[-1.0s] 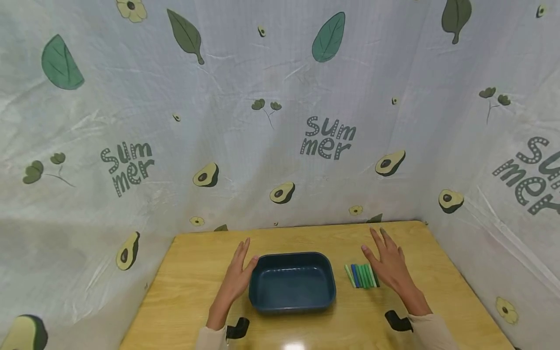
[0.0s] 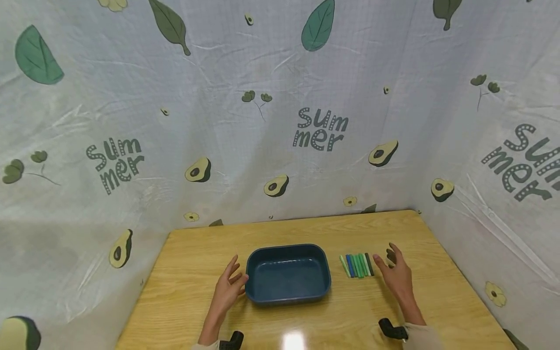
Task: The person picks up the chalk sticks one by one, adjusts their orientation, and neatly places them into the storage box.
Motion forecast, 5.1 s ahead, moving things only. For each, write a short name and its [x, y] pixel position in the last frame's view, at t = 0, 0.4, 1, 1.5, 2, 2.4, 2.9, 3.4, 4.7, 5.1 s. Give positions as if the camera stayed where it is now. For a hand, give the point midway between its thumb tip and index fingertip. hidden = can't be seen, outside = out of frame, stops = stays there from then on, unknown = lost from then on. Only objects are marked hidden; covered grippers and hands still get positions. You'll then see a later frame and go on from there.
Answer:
dark green chalk stick: [369, 264] [369, 264] [369, 264] [369, 264] [367, 262] [367, 262] [369, 261] [372, 261] [365, 253] [355, 252]
right hand: [380, 248] [378, 255] [374, 259] [371, 259] [369, 260] [369, 260] [370, 260] [371, 262] [364, 250] [354, 247]

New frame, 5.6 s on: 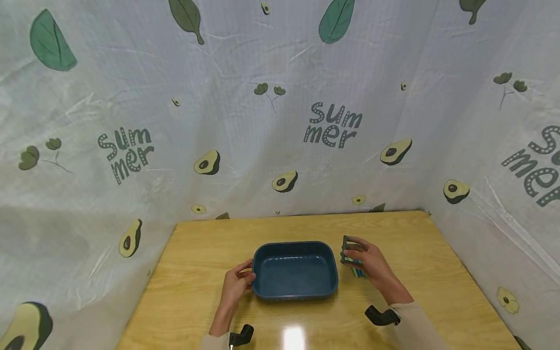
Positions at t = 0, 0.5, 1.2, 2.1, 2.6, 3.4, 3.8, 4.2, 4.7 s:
dark green chalk stick: [344, 249] [326, 250] [298, 259] [278, 270] [273, 274] [267, 277] stops
right hand: [343, 243] [324, 244] [295, 254] [274, 266] [268, 269] [270, 267] [280, 258] [293, 251] [315, 245]

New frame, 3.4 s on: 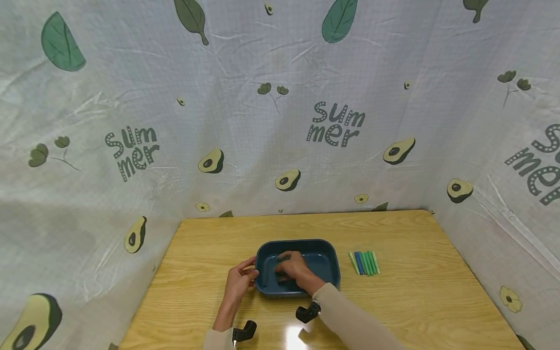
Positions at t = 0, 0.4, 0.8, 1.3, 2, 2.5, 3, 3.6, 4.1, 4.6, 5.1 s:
right hand: [272, 265] [282, 256] [294, 250] [316, 244] [351, 246] [368, 252] [376, 257] [378, 258] [376, 260] stops

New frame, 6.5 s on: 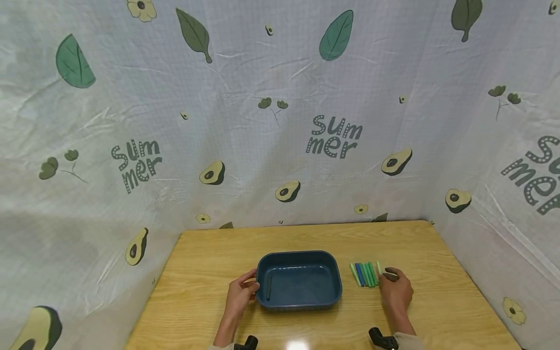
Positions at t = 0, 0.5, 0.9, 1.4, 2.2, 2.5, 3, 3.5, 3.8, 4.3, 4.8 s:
pale green chalk stick: [380, 271] [380, 268] [378, 263] [371, 258] [351, 251] [343, 252] [331, 253] [315, 257] [306, 260] [294, 269] [284, 278]
right hand: [380, 271] [380, 267] [376, 263] [369, 257] [348, 247] [341, 247] [329, 249] [315, 252] [304, 255] [292, 265] [281, 273]

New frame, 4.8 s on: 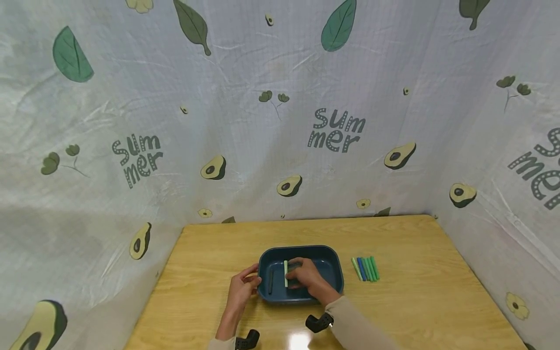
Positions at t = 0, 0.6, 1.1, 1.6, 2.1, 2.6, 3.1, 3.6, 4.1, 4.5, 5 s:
pale green chalk stick: [286, 273] [280, 278] [279, 279] [279, 279] stops
right hand: [283, 269] [278, 275] [276, 275] [276, 275] [277, 265] [290, 252] [308, 246] [336, 245] [356, 246] [369, 247] [378, 252]

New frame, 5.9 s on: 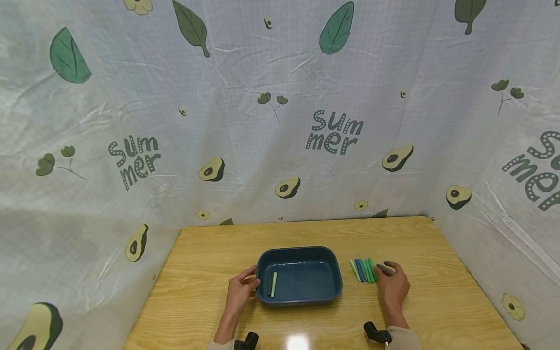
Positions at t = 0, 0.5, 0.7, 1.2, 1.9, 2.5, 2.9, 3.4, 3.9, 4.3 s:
bright green chalk stick: [373, 269] [373, 269] [373, 269] [372, 269] [373, 269] [373, 265] [372, 261] [367, 256] [353, 254] [341, 255]
right hand: [376, 264] [375, 267] [373, 267] [372, 266] [372, 267] [375, 264] [371, 260] [365, 253] [352, 249] [340, 249]

